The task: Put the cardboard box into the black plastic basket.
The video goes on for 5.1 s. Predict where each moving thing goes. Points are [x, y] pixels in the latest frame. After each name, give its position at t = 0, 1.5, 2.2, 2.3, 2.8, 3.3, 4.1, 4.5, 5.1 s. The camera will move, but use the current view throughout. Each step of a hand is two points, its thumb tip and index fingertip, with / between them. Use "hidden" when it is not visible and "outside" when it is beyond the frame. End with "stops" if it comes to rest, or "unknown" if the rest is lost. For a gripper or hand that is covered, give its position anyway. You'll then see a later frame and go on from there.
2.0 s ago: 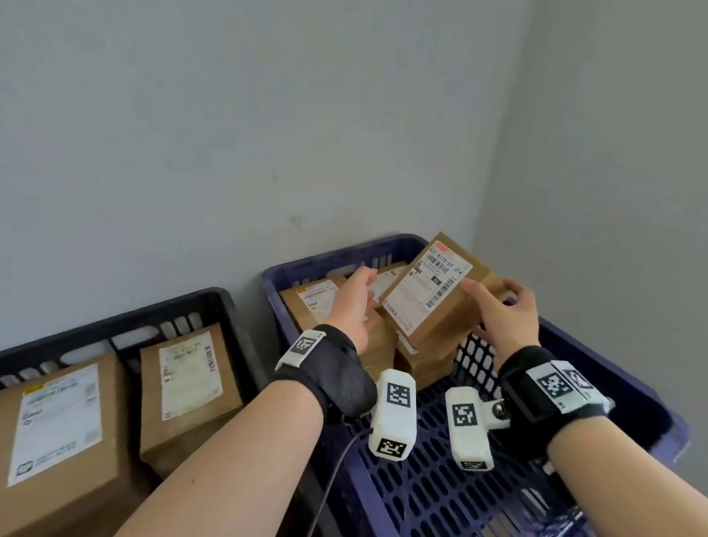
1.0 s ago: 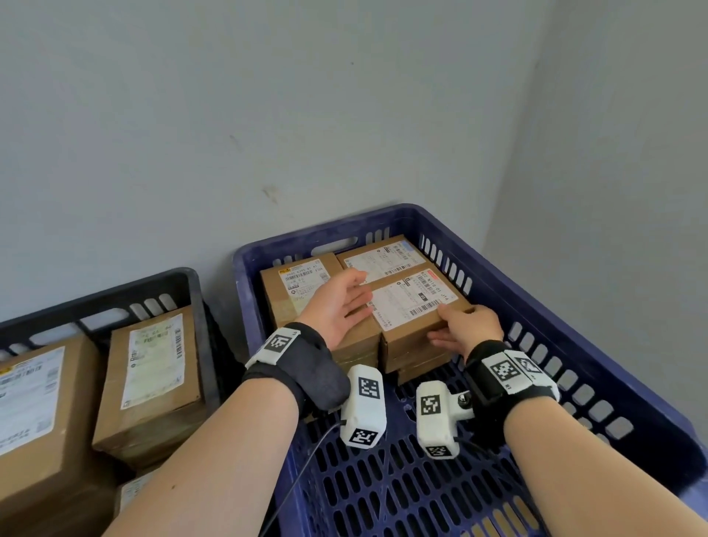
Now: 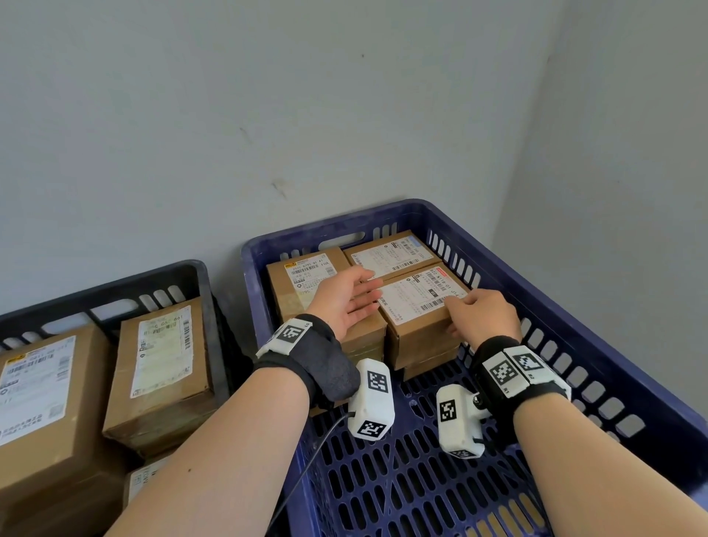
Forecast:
cardboard box with red-marked shipping label: [424, 304] [435, 306] [438, 304] [438, 304] [439, 308] [433, 304] [434, 307] [434, 306] hidden
left hand: [370, 274]/[374, 272] [412, 336]/[406, 278] [415, 334]/[409, 277] [416, 334]/[410, 277] [428, 338]/[413, 274] [411, 348]/[403, 288] [420, 347]/[406, 285] [422, 324]/[406, 272] [209, 240]/[218, 228]
right hand: [452, 295]/[450, 308] [413, 376]/[454, 339] [412, 361]/[437, 347] [419, 370]/[441, 360] [452, 356]/[456, 356] [455, 344]/[448, 335] [460, 336]/[461, 341] [455, 312]/[463, 326] [308, 265]/[322, 288]

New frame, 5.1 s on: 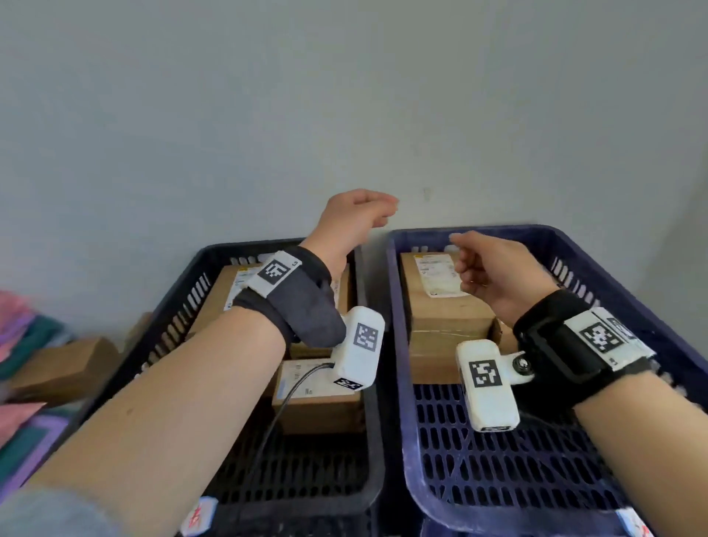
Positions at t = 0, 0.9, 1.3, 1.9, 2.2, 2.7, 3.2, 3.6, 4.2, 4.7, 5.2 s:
small cardboard box with white barcode label: hidden [173, 336] [173, 336] [173, 336] [168, 340] [156, 316] [119, 304] [82, 306] [55, 335] [48, 339] [63, 286]
left hand: [396, 205]/[401, 200] outside outside [107, 313]/[113, 316] [131, 312]/[139, 323] [113, 290]/[119, 308] [79, 292]/[88, 298] [30, 291]/[66, 301] [38, 293]/[67, 302] [29, 297]/[51, 303] [29, 252]/[51, 259]
right hand: [450, 235]/[457, 250] [8, 310]/outside [77, 310]/[72, 315] [191, 317]/[214, 322] [193, 312]/[195, 326] [170, 291]/[179, 303] [136, 288]/[160, 298] [93, 283]/[115, 282] [47, 295]/[63, 275] [44, 296]/[70, 277] [34, 259]/[104, 227]

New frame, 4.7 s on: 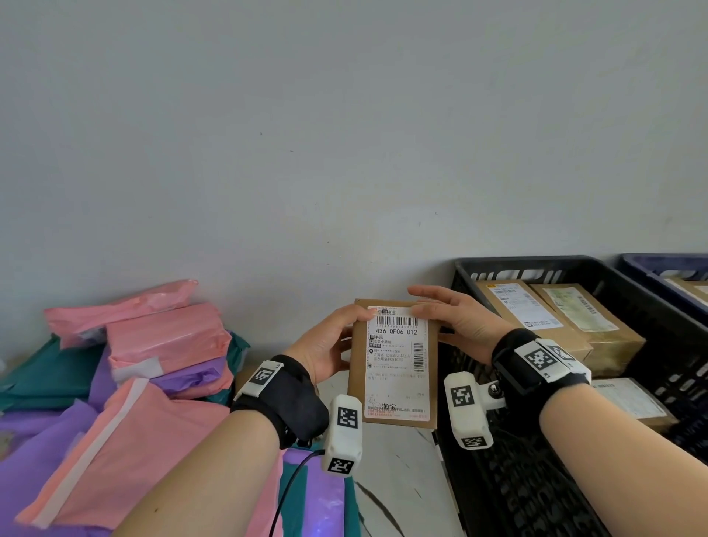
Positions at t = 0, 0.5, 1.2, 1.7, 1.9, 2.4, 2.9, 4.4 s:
small cardboard box with white barcode label: [395, 363] [476, 305] [620, 308] [610, 395] [569, 411] [556, 439] [536, 441] hidden
left hand: [373, 314]/[375, 321] [440, 265]/[443, 274] [613, 297]/[586, 297] [570, 304]/[571, 304] [568, 308]/[551, 307] [570, 332]/[569, 333] [568, 334]/[567, 333] [266, 301]/[272, 299]
right hand: [409, 314]/[404, 292] [489, 275]/[504, 241] [630, 345]/[631, 259] [658, 426]/[580, 348] [608, 444]/[540, 367] [568, 451]/[541, 406] [552, 457]/[540, 434] [342, 306]/[353, 314]

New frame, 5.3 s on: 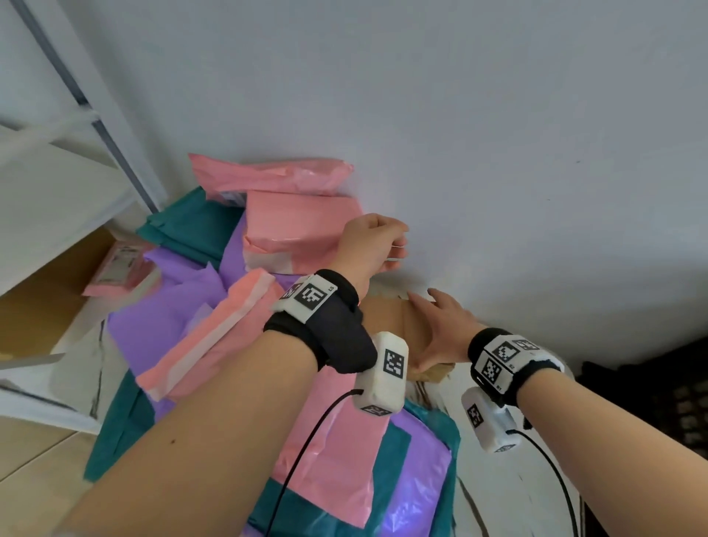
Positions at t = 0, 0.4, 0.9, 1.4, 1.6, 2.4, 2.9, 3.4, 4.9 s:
taped cardboard box with white shipping label: [405, 332] [478, 324] [648, 323] outside outside outside outside outside hidden
left hand: [399, 232]/[407, 230] [432, 240]/[437, 232] [548, 229]/[570, 264] [644, 260]/[666, 265] [668, 274]/[631, 245] outside/[655, 257] outside/[707, 208] outside unknown
right hand: [411, 369]/[411, 292] [492, 323]/[503, 290] [679, 314]/[637, 309] outside outside outside outside outside unknown

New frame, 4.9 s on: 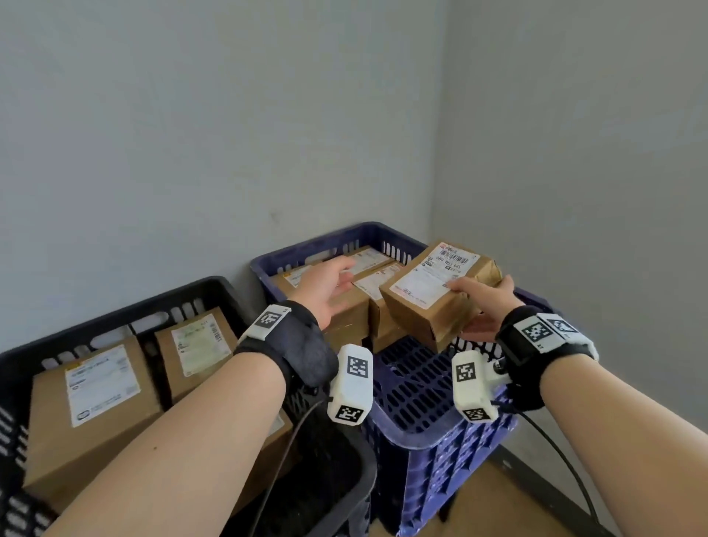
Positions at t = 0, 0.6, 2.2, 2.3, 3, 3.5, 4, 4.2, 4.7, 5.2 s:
cardboard box with red-marked shipping label: [377, 288] [377, 288] [377, 288] [377, 288] [377, 288] [377, 288] [397, 281] stops
taped cardboard box with white shipping label: [440, 292] [414, 313] hidden [409, 297] [408, 269] stops
left hand: [357, 263]/[355, 261] [406, 284]/[408, 296] [389, 275]/[393, 281] [389, 273]/[392, 277] [390, 270]/[395, 275] [384, 266]/[388, 271] [373, 264]/[374, 263] [373, 265]/[373, 265] [372, 264]/[375, 264] [364, 259]/[363, 259]
right hand: [442, 288]/[492, 274] [411, 343]/[433, 342] unknown

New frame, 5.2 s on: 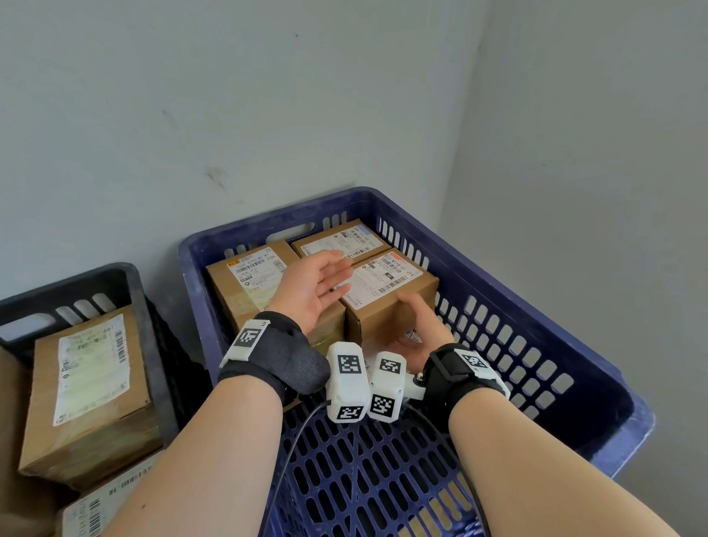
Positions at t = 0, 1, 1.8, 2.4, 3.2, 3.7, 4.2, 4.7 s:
cardboard box with red-marked shipping label: [388, 289] [382, 262] [372, 311] [368, 298] [391, 295] [401, 303] [407, 306] [407, 306]
left hand: [340, 255]/[341, 251] [334, 247]/[339, 250] [330, 259]/[329, 258] [318, 256]/[317, 254] [321, 257]/[320, 254] [322, 255]/[320, 254] [300, 194]/[302, 195] [380, 302]/[387, 303]
right hand: [391, 294]/[407, 314] [413, 239]/[413, 241] [387, 282]/[384, 274] [356, 333]/[376, 267] [363, 295]/[378, 263] [405, 256]/[397, 249] [439, 228]/[432, 221] [439, 251]/[428, 249]

